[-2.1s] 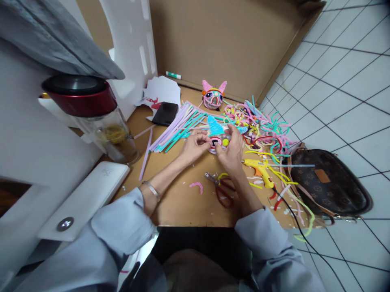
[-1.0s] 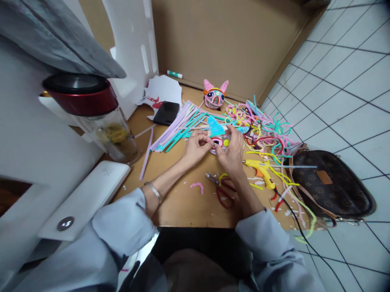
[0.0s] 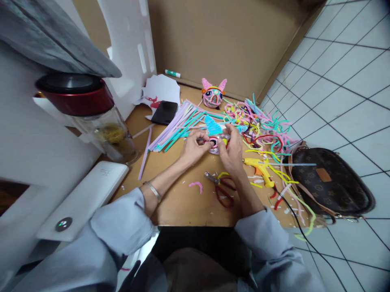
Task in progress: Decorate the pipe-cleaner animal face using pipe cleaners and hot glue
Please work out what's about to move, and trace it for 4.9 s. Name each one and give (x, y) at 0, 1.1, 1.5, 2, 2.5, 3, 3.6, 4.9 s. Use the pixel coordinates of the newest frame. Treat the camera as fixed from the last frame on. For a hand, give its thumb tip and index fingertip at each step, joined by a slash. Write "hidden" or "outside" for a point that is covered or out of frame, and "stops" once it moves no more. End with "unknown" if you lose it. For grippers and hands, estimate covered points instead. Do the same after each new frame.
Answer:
left hand: (213, 144)/(209, 142) (211, 144)/(207, 140) (208, 143)/(207, 140) (206, 143)/(206, 139) (215, 149)/(207, 130) stops
right hand: (220, 138)/(224, 124) (220, 137)/(224, 122) (220, 136)/(224, 123) (222, 134)/(226, 123) (257, 126)/(250, 125) (238, 137)/(236, 139) (235, 134)/(235, 136) (231, 144)/(235, 137)

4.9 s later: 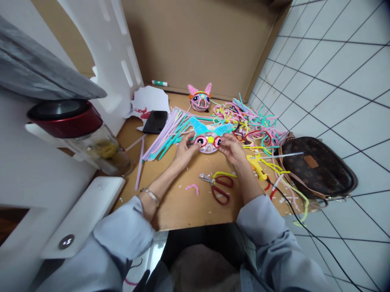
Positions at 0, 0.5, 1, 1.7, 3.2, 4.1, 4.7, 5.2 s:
yellow pipe cleaner: (232, 176) (232, 176) (232, 176) hidden (215, 139) (210, 130) stops
left hand: (200, 145)/(196, 134) (188, 138)/(190, 138) (178, 133)/(179, 145) (177, 132)/(178, 146) (198, 142)/(196, 146) (194, 137)/(195, 138) (195, 138)/(194, 137) (195, 140)/(195, 139)
right hand: (221, 144)/(225, 136) (234, 136)/(234, 137) (231, 146)/(228, 150) (228, 179)/(224, 180) (232, 140)/(227, 140) (226, 137)/(221, 136) (225, 139)/(220, 137) (223, 141)/(219, 139)

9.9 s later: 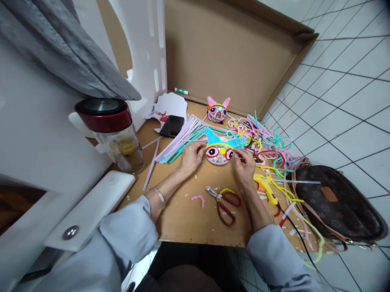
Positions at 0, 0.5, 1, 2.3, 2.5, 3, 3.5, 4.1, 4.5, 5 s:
yellow pipe cleaner: (219, 144) (220, 145) (217, 148) (220, 151) (219, 151) (219, 151) (220, 151) (219, 148) (224, 155) (222, 162)
left hand: (204, 150)/(207, 147) (204, 151)/(206, 150) (203, 151)/(203, 150) (204, 151)/(204, 152) (204, 151)/(204, 152) (205, 151)/(204, 150) (207, 151)/(204, 149) (203, 146)/(204, 143) (213, 158)/(217, 151) (218, 164)/(219, 165)
right hand: (236, 155)/(232, 151) (236, 156)/(234, 149) (235, 155)/(232, 154) (233, 157)/(231, 158) (233, 156)/(231, 158) (232, 157)/(232, 159) (234, 157)/(233, 158) (237, 156)/(235, 157) (234, 159)/(232, 160) (226, 163)/(222, 164)

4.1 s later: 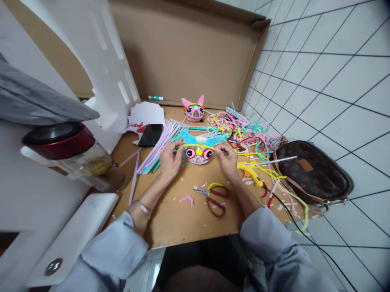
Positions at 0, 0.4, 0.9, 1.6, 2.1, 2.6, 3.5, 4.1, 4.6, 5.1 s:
yellow pipe cleaner: (199, 146) (202, 151) (202, 158) (200, 167) (183, 178) stops
yellow hot glue gun: (249, 169) (249, 169) (249, 169) (245, 168) (242, 140) (238, 145) (230, 149) stops
left hand: (182, 147)/(184, 144) (192, 157)/(193, 150) (199, 162)/(201, 162) (206, 167)/(206, 169) (197, 154)/(194, 156) (199, 155)/(195, 157) (201, 158)/(197, 163) stops
right hand: (216, 149)/(216, 151) (213, 153)/(212, 154) (205, 159)/(203, 160) (243, 173)/(252, 171) (232, 149)/(241, 147) (232, 151)/(238, 150) (228, 156)/(232, 153) stops

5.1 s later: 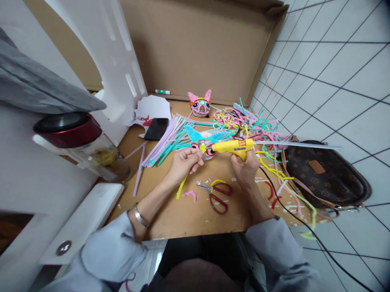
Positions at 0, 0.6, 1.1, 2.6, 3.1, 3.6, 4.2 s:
yellow pipe cleaner: (186, 175) (186, 175) (184, 173) (209, 142) (207, 139) (202, 140) (204, 138)
yellow hot glue gun: (235, 147) (242, 143) (245, 157) (253, 161) stops
left hand: (206, 153)/(202, 156) (205, 153)/(201, 155) (201, 153)/(200, 152) (207, 142)/(205, 142) (199, 139)/(199, 139) (182, 140)/(183, 142) (193, 145)/(189, 145)
right hand: (236, 154)/(237, 152) (240, 152)/(243, 149) (244, 164)/(250, 161) (217, 140)/(214, 145) (222, 139)/(218, 145) (223, 142)/(219, 147) (221, 145)/(218, 147)

